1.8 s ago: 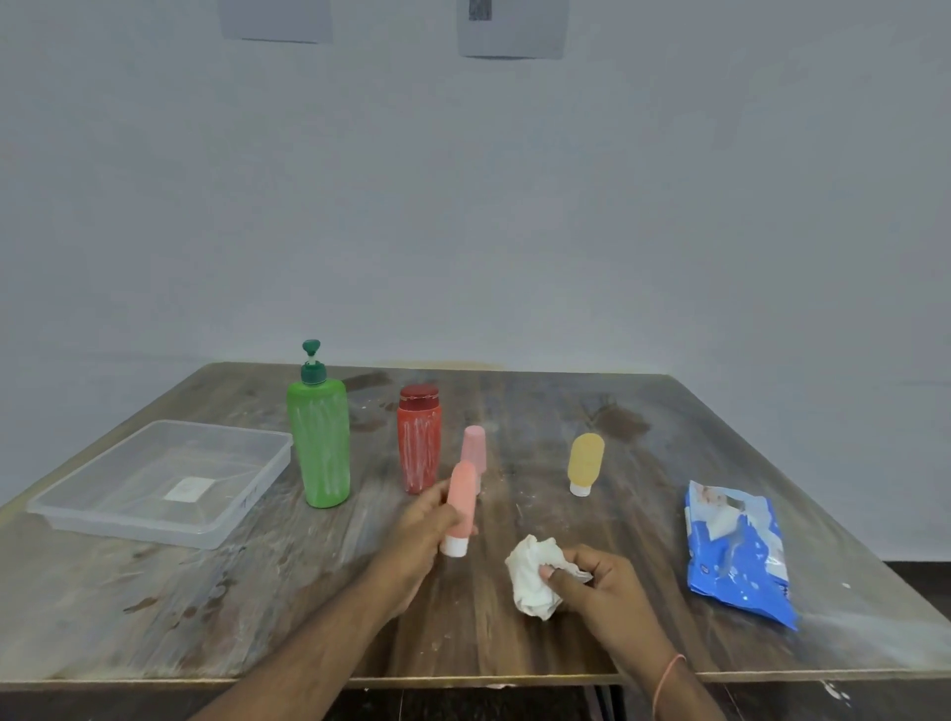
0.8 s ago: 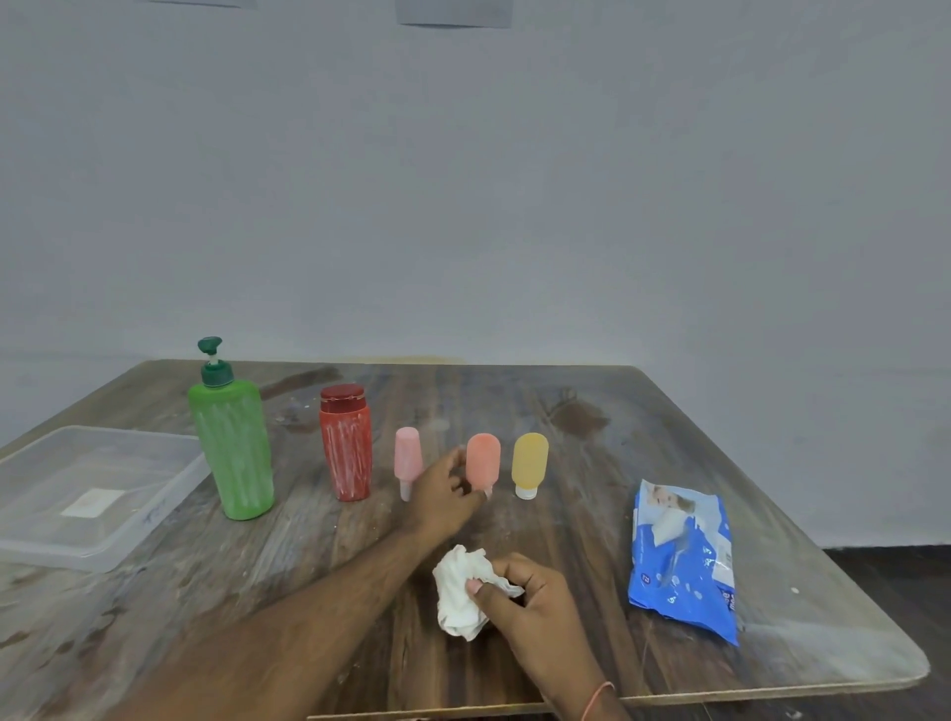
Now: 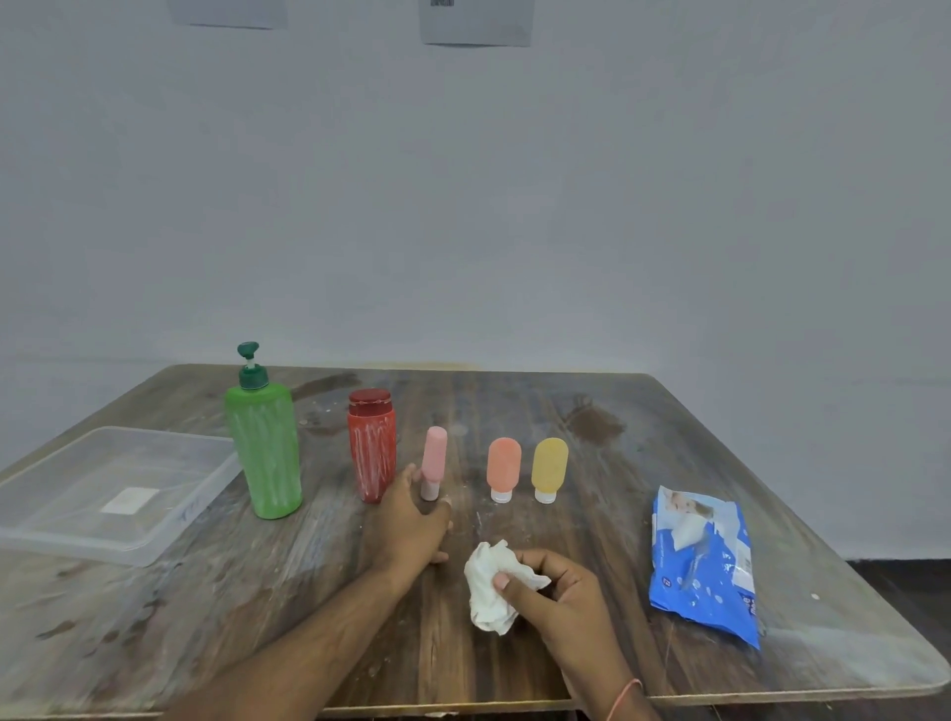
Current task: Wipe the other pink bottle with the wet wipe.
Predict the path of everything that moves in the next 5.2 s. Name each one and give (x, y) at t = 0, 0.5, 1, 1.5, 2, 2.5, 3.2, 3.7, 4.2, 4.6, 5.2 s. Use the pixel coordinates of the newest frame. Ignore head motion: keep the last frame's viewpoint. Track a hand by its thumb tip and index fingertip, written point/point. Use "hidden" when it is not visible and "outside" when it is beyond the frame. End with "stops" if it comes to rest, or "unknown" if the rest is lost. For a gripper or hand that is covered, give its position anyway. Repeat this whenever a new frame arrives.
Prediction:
light pink squeeze bottle: (434, 461) (440, 468) (379, 551) (380, 545) (369, 545) (369, 540) (370, 535) (385, 531) (385, 531) (384, 542) (384, 550)
crumpled white wet wipe: (495, 584) (501, 588) (451, 551) (388, 554) (389, 563) (381, 569) (381, 570) (385, 562) (380, 571) (393, 558) (402, 553)
left hand: (447, 503)/(422, 465) (445, 495)/(445, 485) (367, 583)/(381, 590) (372, 573)/(392, 580) (360, 571)/(382, 579) (356, 574)/(383, 566) (371, 583)/(388, 541) (376, 589)/(392, 533) (375, 588)/(386, 532) (377, 585)/(393, 523) (379, 588)/(394, 524)
right hand: (501, 580)/(500, 573) (501, 575)/(507, 582) (452, 559)/(460, 538) (399, 581)/(384, 554) (395, 588)/(385, 562) (389, 596)/(378, 570) (382, 592)/(378, 569) (389, 577)/(384, 559) (384, 583)/(378, 564) (400, 567)/(392, 548) (407, 562)/(399, 543)

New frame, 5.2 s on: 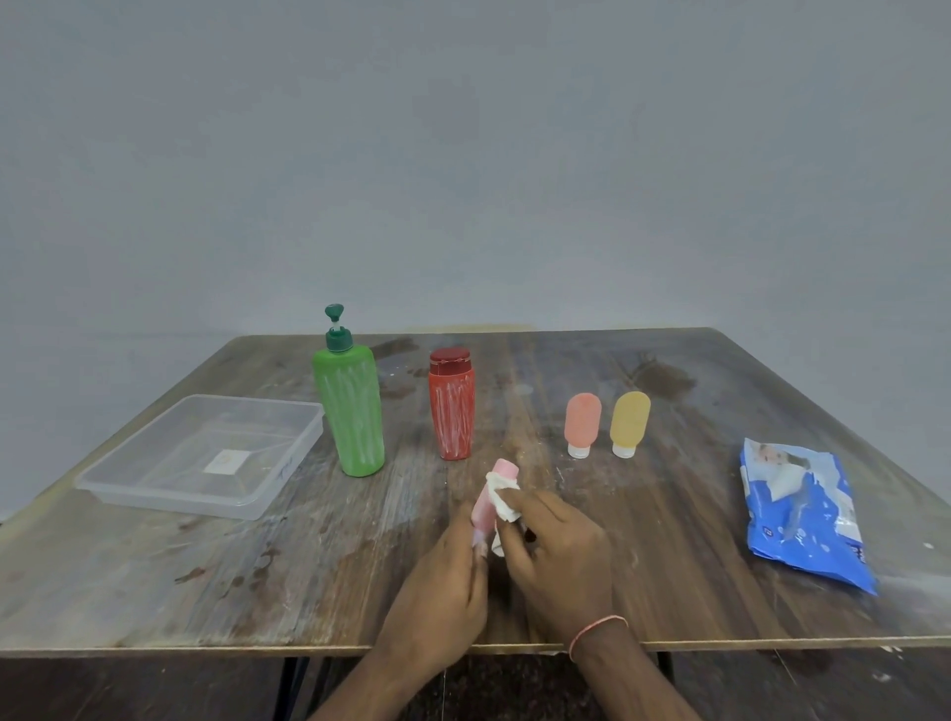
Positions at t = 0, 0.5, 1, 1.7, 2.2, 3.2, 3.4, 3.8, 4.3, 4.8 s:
crumpled white wet wipe: (504, 504) (500, 503) (505, 502) (522, 487) (522, 480) (525, 483) (510, 487) (480, 516) (513, 482) (474, 520)
left hand: (487, 537)/(498, 476) (489, 537)/(494, 472) (488, 538)/(496, 478) (489, 545)/(504, 495) (493, 548)/(512, 496) (489, 552)/(502, 547) (487, 548)/(510, 502) (485, 545)/(506, 496) (484, 546)/(505, 504) (478, 532)/(496, 494)
right hand: (509, 513)/(499, 495) (507, 516)/(495, 494) (509, 512)/(499, 495) (529, 500)/(524, 472) (529, 498)/(524, 472) (533, 496)/(525, 461) (522, 508)/(505, 478) (491, 535)/(470, 509) (526, 507)/(509, 465) (488, 539)/(468, 506)

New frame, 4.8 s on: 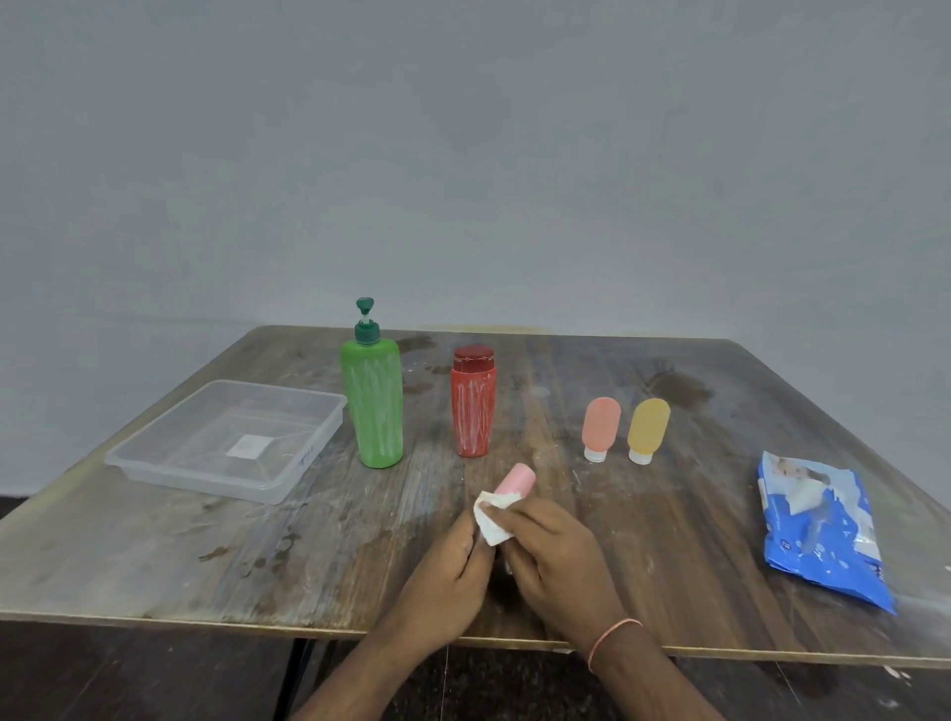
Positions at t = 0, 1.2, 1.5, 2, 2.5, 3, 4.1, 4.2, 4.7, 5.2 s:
light pink squeeze bottle: (510, 489) (488, 488) (470, 481) (493, 493) (489, 492) (497, 493) (507, 496) (502, 496) (510, 495) (510, 496)
crumpled white wet wipe: (493, 516) (478, 539) (499, 522) (521, 513) (506, 520) (502, 527) (515, 524) stops
left hand: (497, 527)/(516, 492) (458, 495)/(504, 526) (469, 516)/(483, 516) (512, 546)/(500, 502) (498, 539)/(502, 499) (497, 546)/(504, 496) (501, 554)/(511, 500) (502, 553)/(510, 500) (508, 551)/(524, 501) (509, 556)/(524, 504)
right hand: (506, 535)/(488, 501) (487, 559)/(468, 538) (509, 530)/(491, 503) (523, 515)/(518, 497) (503, 533)/(505, 520) (503, 538)/(501, 526) (512, 530)/(515, 521) (508, 534)/(513, 527) (514, 529)/(516, 525) (508, 532)/(507, 526)

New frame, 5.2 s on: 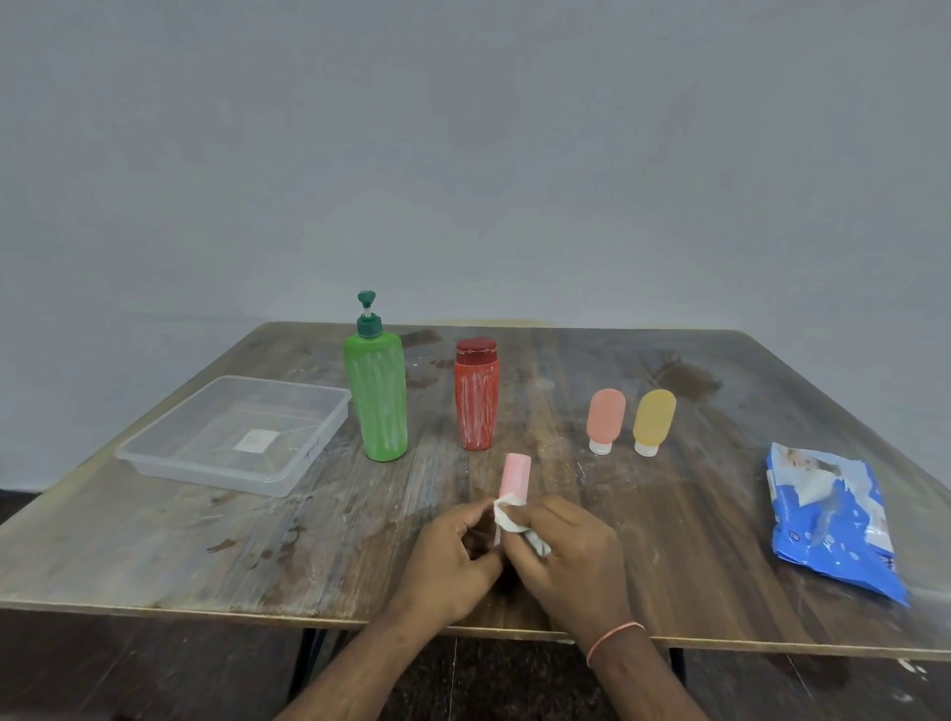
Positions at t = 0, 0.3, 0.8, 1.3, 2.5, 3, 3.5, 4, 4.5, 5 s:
light pink squeeze bottle: (513, 488) (508, 492) (507, 504) (513, 507) (521, 518) (518, 526) (523, 495) (517, 525) (518, 496) (517, 501)
crumpled white wet wipe: (514, 519) (522, 518) (537, 520) (537, 515) (546, 503) (541, 486) (511, 524) (548, 493) (505, 524) (543, 488)
left hand: (512, 547)/(527, 495) (513, 542)/(523, 507) (510, 544)/(519, 505) (513, 547)/(527, 514) (523, 557)/(537, 525) (524, 560)/(537, 519) (511, 548)/(522, 540) (516, 558)/(527, 513) (511, 538)/(493, 487) (505, 543)/(509, 504)
right hand: (511, 524)/(510, 518) (518, 520)/(517, 514) (532, 508)/(535, 518) (537, 510)/(532, 512) (545, 505)/(543, 507) (535, 498)/(531, 485) (503, 529)/(497, 531) (540, 490)/(537, 482) (501, 531)/(494, 537) (546, 481)/(547, 455)

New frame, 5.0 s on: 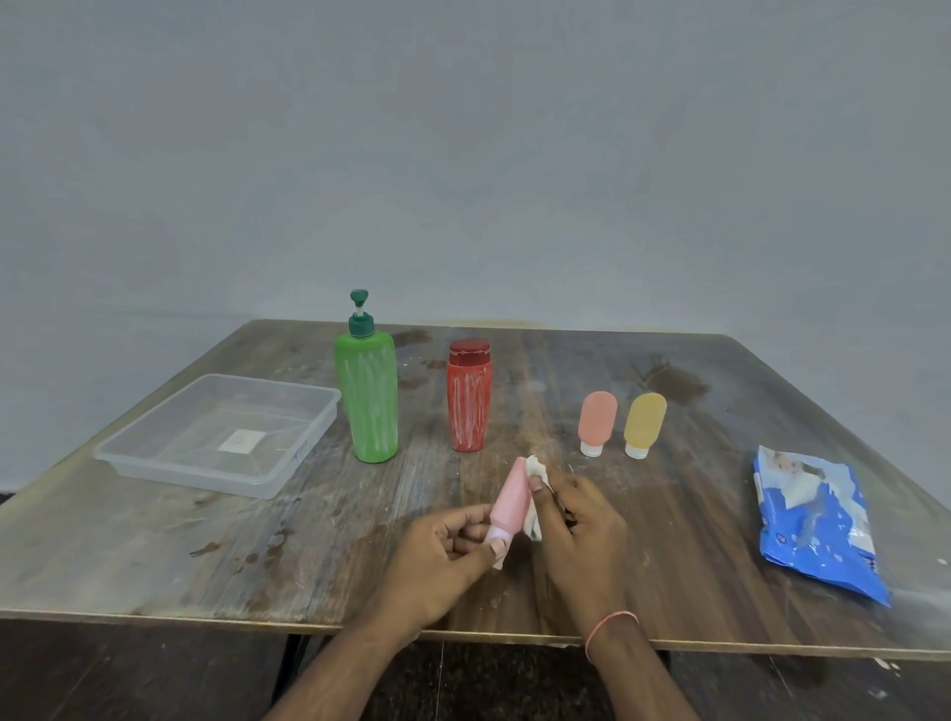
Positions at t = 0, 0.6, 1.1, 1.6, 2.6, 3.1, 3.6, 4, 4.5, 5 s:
light pink squeeze bottle: (510, 504) (480, 478) (482, 475) (480, 476) (455, 484) (476, 482) (543, 411) stops
crumpled white wet wipe: (536, 491) (500, 524) (490, 539) (495, 542) (485, 554) (546, 558) (608, 552) stops
left hand: (498, 546)/(502, 506) (477, 515)/(480, 485) (473, 516)/(480, 490) (481, 511)/(499, 501) (463, 491)/(484, 482) (481, 489)/(489, 477) (547, 422)/(539, 400) (545, 428)/(539, 402) (548, 434)/(537, 406) (545, 445)/(519, 392)
right hand: (539, 484)/(540, 457) (497, 513)/(489, 515) (488, 520)/(482, 530) (491, 518)/(498, 553) (482, 522)/(485, 558) (545, 524)/(562, 564) (612, 520)/(612, 557) (610, 519)/(620, 558) (608, 519)/(616, 557) (611, 519)/(608, 554)

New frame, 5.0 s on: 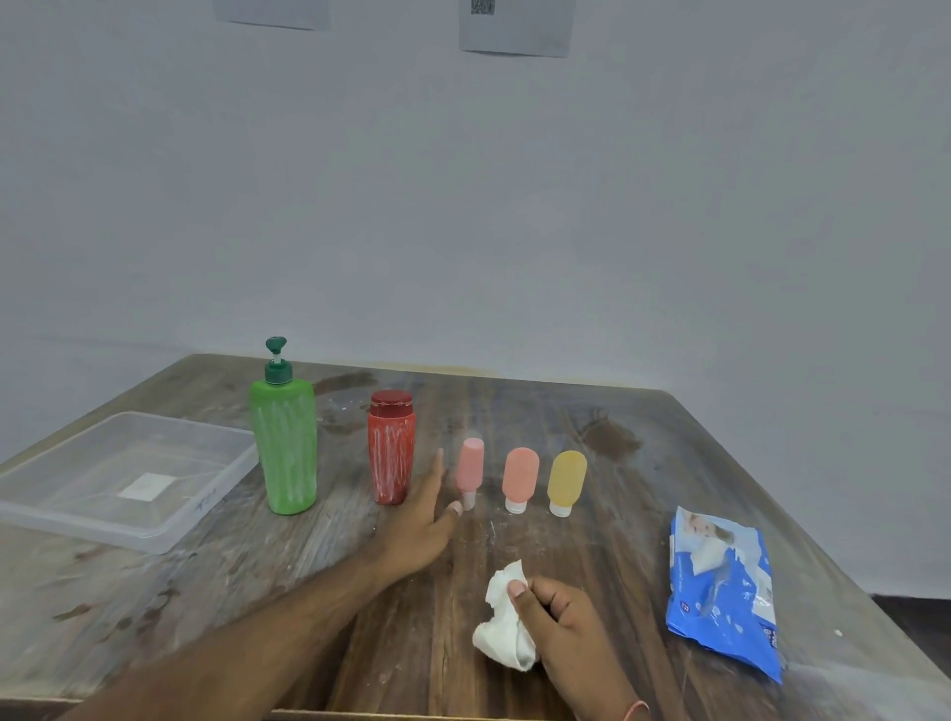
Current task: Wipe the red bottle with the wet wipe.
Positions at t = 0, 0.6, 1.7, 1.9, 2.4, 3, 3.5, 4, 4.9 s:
red bottle: (391, 447) (391, 443) (364, 567) (365, 566) (363, 565) stops
crumpled white wet wipe: (505, 620) (504, 619) (415, 625) (421, 638) (402, 637) (376, 652) (384, 651) (383, 637) (391, 645)
left hand: (461, 502)/(442, 445) (417, 476)/(369, 431) (313, 491)/(394, 514) (313, 491)/(392, 514) (314, 493)/(390, 518) (309, 497)/(387, 521) stops
right hand: (512, 585)/(507, 623) (511, 582)/(499, 616) (405, 624)/(403, 615) (412, 628)/(410, 636) (401, 649)/(391, 641) (367, 675)/(362, 650) (375, 645)/(376, 642) (383, 628)/(388, 636) (392, 628)/(392, 642)

